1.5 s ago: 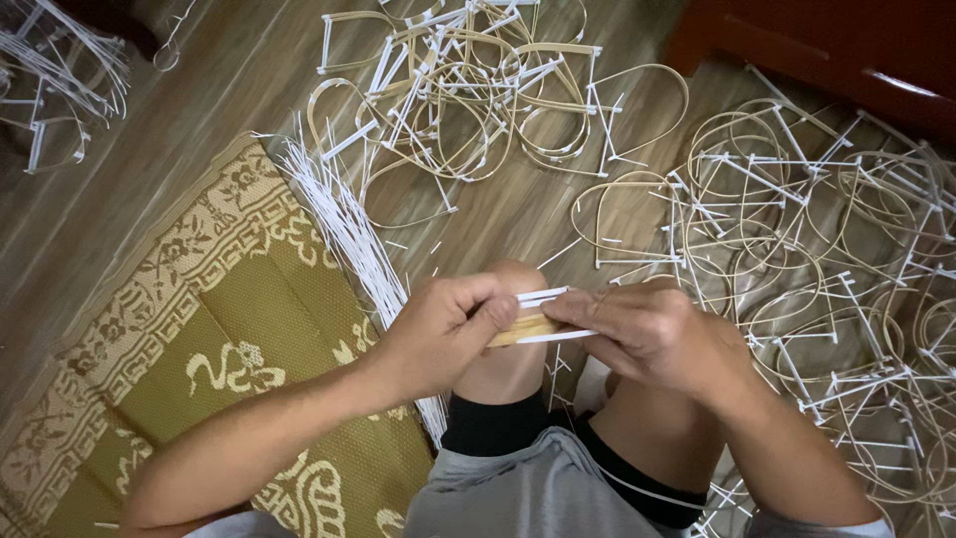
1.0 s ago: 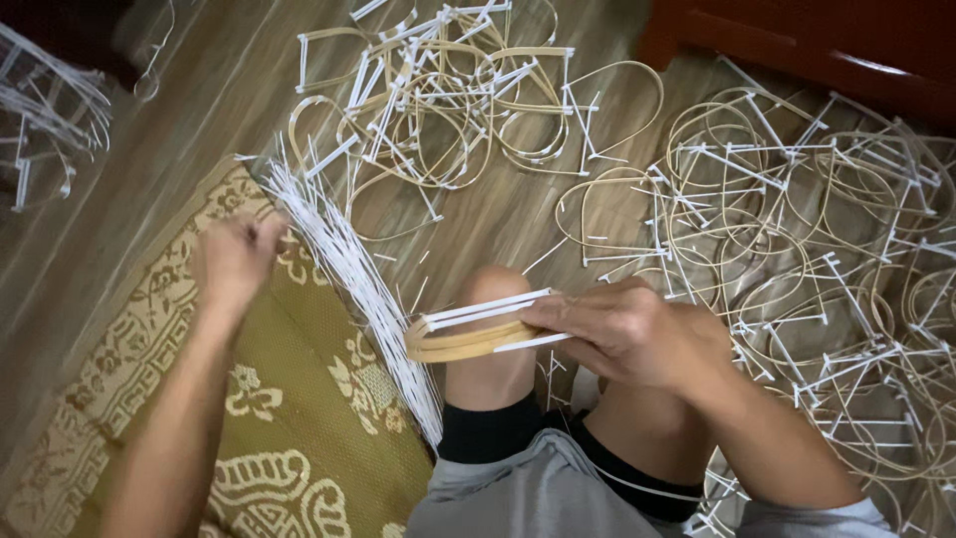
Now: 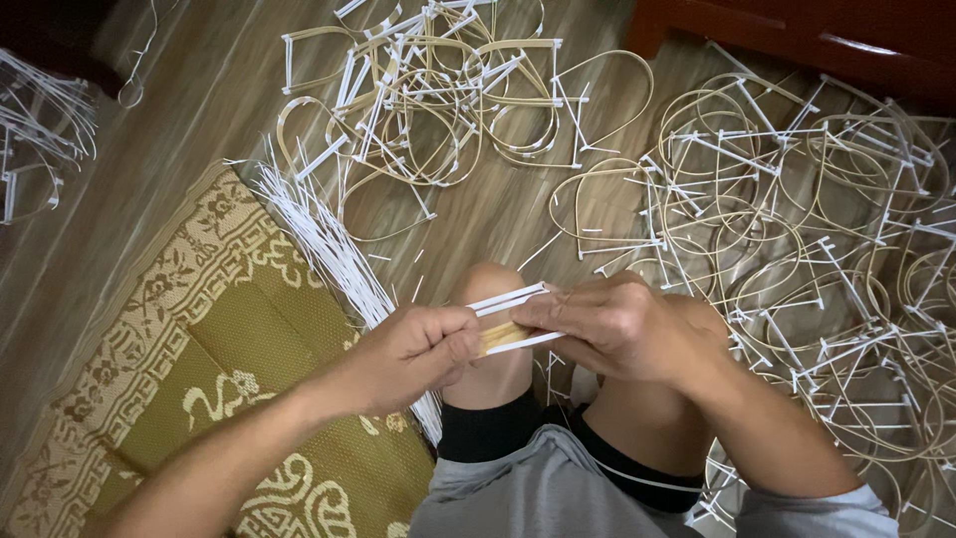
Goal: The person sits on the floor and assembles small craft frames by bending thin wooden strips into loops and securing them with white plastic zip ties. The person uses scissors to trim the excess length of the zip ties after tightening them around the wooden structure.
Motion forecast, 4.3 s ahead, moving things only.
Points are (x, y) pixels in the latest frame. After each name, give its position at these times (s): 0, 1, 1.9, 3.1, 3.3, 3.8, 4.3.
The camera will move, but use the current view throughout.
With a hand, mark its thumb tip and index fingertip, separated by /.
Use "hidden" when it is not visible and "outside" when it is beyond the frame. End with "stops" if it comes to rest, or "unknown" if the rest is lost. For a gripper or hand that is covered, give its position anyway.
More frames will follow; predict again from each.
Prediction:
bent wooden loop frame with white crossbars: (499, 327) (496, 333) (512, 322) (524, 320) (526, 316) (519, 319) (525, 326)
long white plastic strip: (530, 341) (531, 323) (522, 385) (655, 435) (656, 434) (653, 433) (663, 444)
left hand: (483, 341)/(474, 366) (477, 343)/(466, 367) (473, 334)/(460, 355) (457, 330)/(447, 346) (455, 329)/(446, 347) (455, 329)/(450, 350) (466, 332)/(459, 353)
right hand: (542, 339)/(518, 308) (527, 351)/(513, 308) (524, 374)/(497, 426) (501, 366)/(496, 391) (502, 365)/(502, 395) (504, 385)/(523, 363) (512, 383)/(531, 373)

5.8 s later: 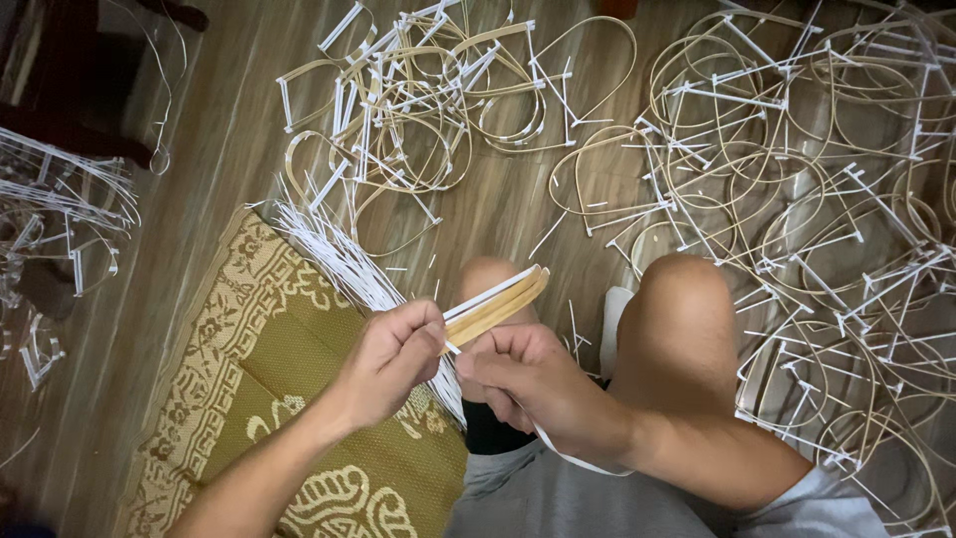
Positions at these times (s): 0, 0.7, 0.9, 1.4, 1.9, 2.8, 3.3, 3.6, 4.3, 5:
bent wooden loop frame with white crossbars: (490, 309) (489, 305) (483, 301) (460, 278) (481, 286) (429, 231) (451, 284) (465, 289) (441, 277) (468, 265)
long white plastic strip: (550, 444) (550, 440) (545, 430) (540, 396) (516, 368) (441, 325) (458, 270) (450, 260) (445, 239) (473, 257)
left hand: (437, 330)/(432, 351) (436, 327)/(435, 351) (427, 318)/(426, 342) (395, 306)/(394, 325) (417, 305)/(422, 336) (401, 260)/(415, 272) (457, 309)/(459, 317) (456, 304)/(460, 315) (454, 295)/(456, 300) (439, 267)/(449, 289)
right hand: (469, 361)/(474, 387) (468, 354)/(465, 370) (455, 343)/(465, 369) (446, 328)/(439, 336) (440, 259)/(431, 260) (500, 307)/(465, 272) (491, 306)/(491, 309) (492, 300)/(481, 295) (454, 283)/(440, 277) (485, 307)/(468, 306)

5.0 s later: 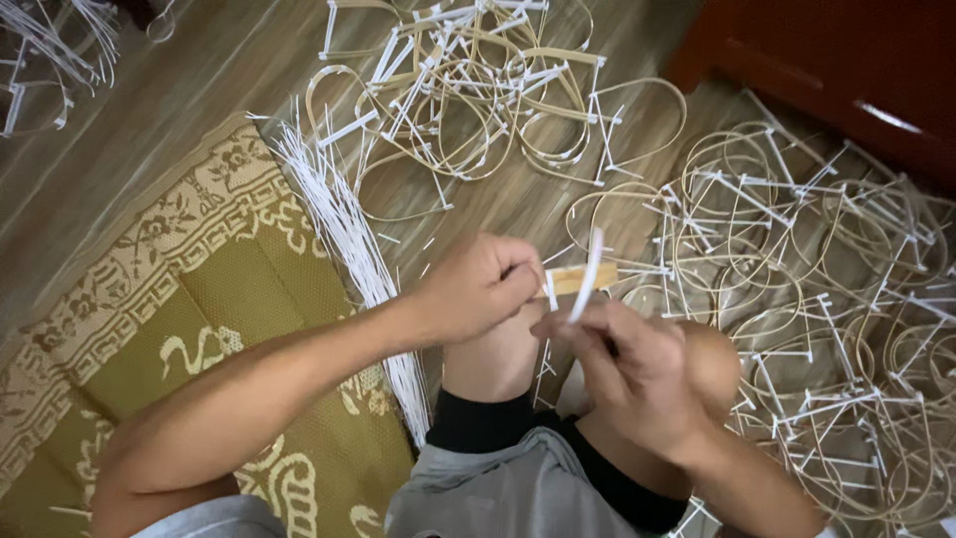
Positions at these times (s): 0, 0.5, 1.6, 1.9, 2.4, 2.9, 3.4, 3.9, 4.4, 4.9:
bent wooden loop frame with white crossbars: (565, 279) (571, 276) (569, 282) (478, 159) (456, 169) (557, 288) (552, 290) (550, 294) (583, 337) (579, 301)
long white plastic strip: (590, 276) (613, 309) (585, 295) (566, 248) (602, 311) (535, 322) (536, 312) (534, 317) (544, 313) (536, 266)
left hand: (538, 269)/(532, 292) (536, 270)/(539, 288) (547, 279)/(536, 310) (449, 159)/(462, 164) (418, 183)/(435, 191) (534, 298)/(534, 323) (524, 298)/(519, 323) (517, 307)/(508, 333) (535, 341)/(528, 368) (542, 310)/(540, 339)
right hand: (577, 326)/(564, 319) (580, 350)/(572, 346) (551, 326)/(540, 321) (608, 318)/(617, 286) (719, 335)/(725, 312) (536, 328)/(520, 342) (542, 325)/(523, 340) (540, 331)/(521, 346) (523, 290)/(517, 288) (525, 229)/(509, 222)

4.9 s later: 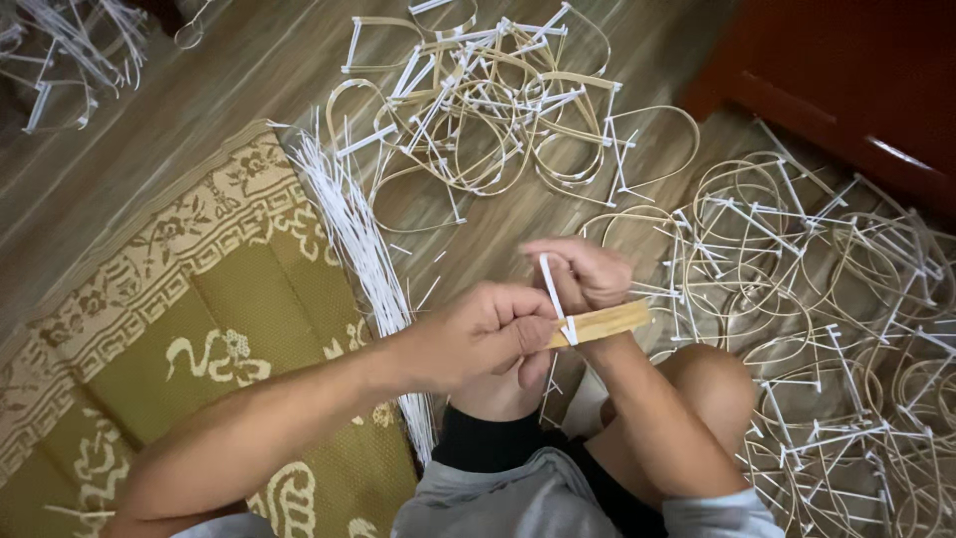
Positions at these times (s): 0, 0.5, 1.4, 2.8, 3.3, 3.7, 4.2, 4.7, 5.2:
bent wooden loop frame with white crossbars: (595, 324) (512, 212) (514, 183) (572, 240) (568, 272) (611, 315) (526, 229) (516, 201) (548, 220)
long white plastic strip: (551, 287) (552, 308) (634, 345) (562, 295) (548, 304) (558, 265) (542, 268) (591, 267) (572, 273)
left hand: (558, 330)/(554, 359) (548, 336)/(551, 326) (553, 337)/(546, 328) (539, 271)/(534, 286) (542, 296)/(533, 311) (562, 313)/(559, 345) (546, 292)/(534, 307) (548, 301)/(549, 289) (537, 301)/(531, 306)
right hand: (543, 249)/(528, 242) (574, 354)/(578, 301) (597, 377)/(601, 376) (619, 336)/(626, 295) (559, 328)/(544, 330) (567, 227)/(559, 223) (588, 340)/(597, 287) (593, 332)/(592, 333) (564, 316)/(574, 318)

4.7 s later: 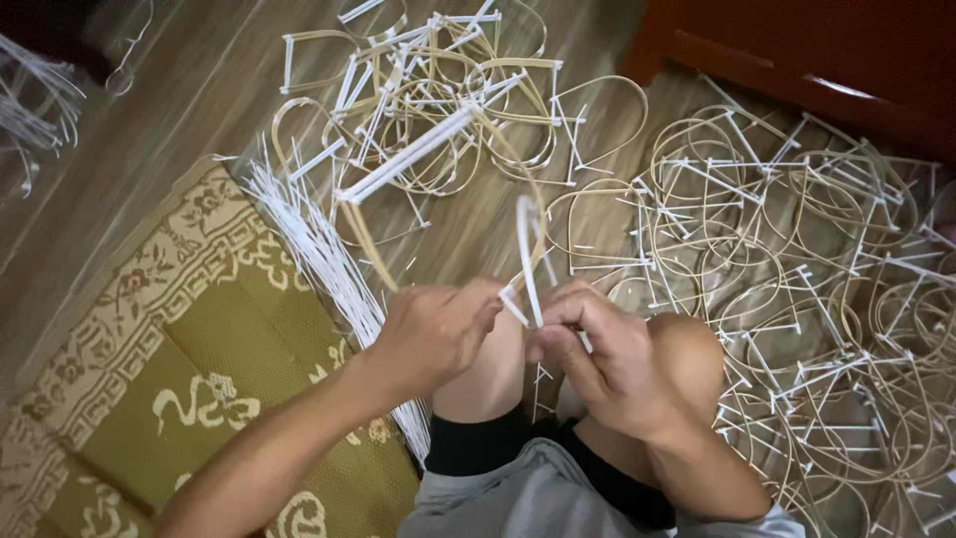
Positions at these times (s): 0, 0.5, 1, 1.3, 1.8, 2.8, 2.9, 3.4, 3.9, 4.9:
bent wooden loop frame with white crossbars: (445, 217) (480, 229) (427, 188) (341, 182) (520, 316) (521, 318) (507, 289) (451, 231) (418, 192) (398, 194)
long white plastic strip: (527, 269) (512, 278) (468, 276) (480, 267) (483, 349) (460, 294) (450, 286) (485, 281) (490, 304) (456, 303)
left hand: (498, 308)/(497, 297) (486, 311)/(482, 317) (399, 196)/(405, 211) (310, 158)/(307, 182) (472, 349)/(456, 359) (472, 335)/(476, 357) (459, 325)/(473, 339) (479, 317)/(504, 292) (464, 301)/(449, 301) (356, 192)/(352, 206)
right hand: (543, 333)/(542, 334) (514, 321)/(523, 322) (498, 335)/(509, 313) (579, 388)/(580, 378) (487, 377)/(484, 358) (469, 322)/(464, 259) (497, 368)/(489, 322) (504, 340)/(508, 336) (508, 355)/(511, 348) (511, 421)/(492, 399)

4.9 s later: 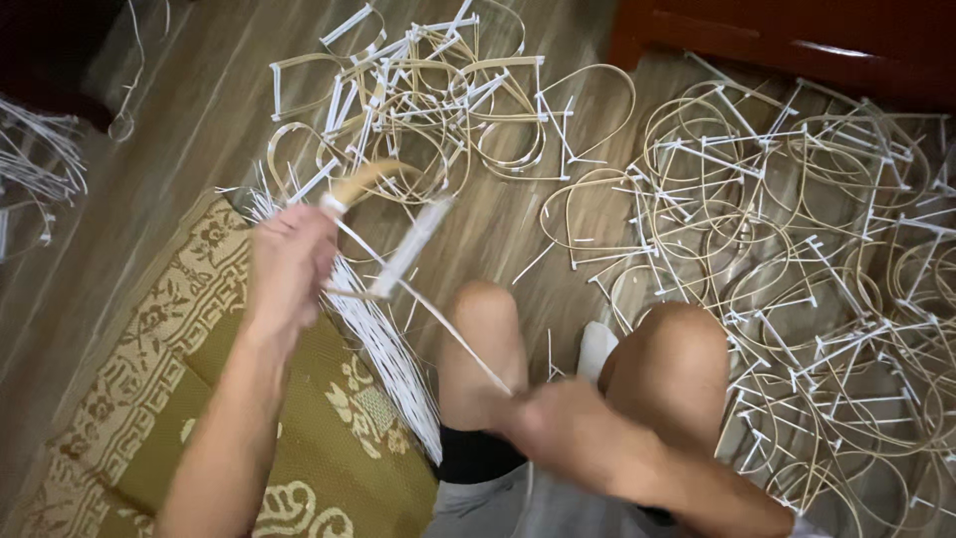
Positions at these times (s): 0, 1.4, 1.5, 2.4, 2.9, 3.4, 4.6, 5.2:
bent wooden loop frame with white crossbars: (373, 224) (492, 314) (496, 314) (490, 319) (495, 313) (496, 302) (488, 327) (503, 314)
long white plastic strip: (441, 321) (436, 302) (435, 292) (467, 277) (505, 291) (537, 289) (481, 330) (495, 316)
left hand: (333, 227)/(330, 240) (441, 331)/(454, 347) (445, 329)/(455, 348) (440, 316)/(453, 332) (452, 323)/(476, 310) (492, 317)/(480, 300) (500, 331)/(466, 304) (500, 338)/(490, 298)
right hand: (505, 431)/(485, 412) (455, 342)/(447, 316) (495, 389)/(489, 366) (518, 356)/(516, 351) (498, 334)/(494, 329) (521, 327)/(509, 324) (490, 302)/(463, 273) (488, 355)/(506, 323)

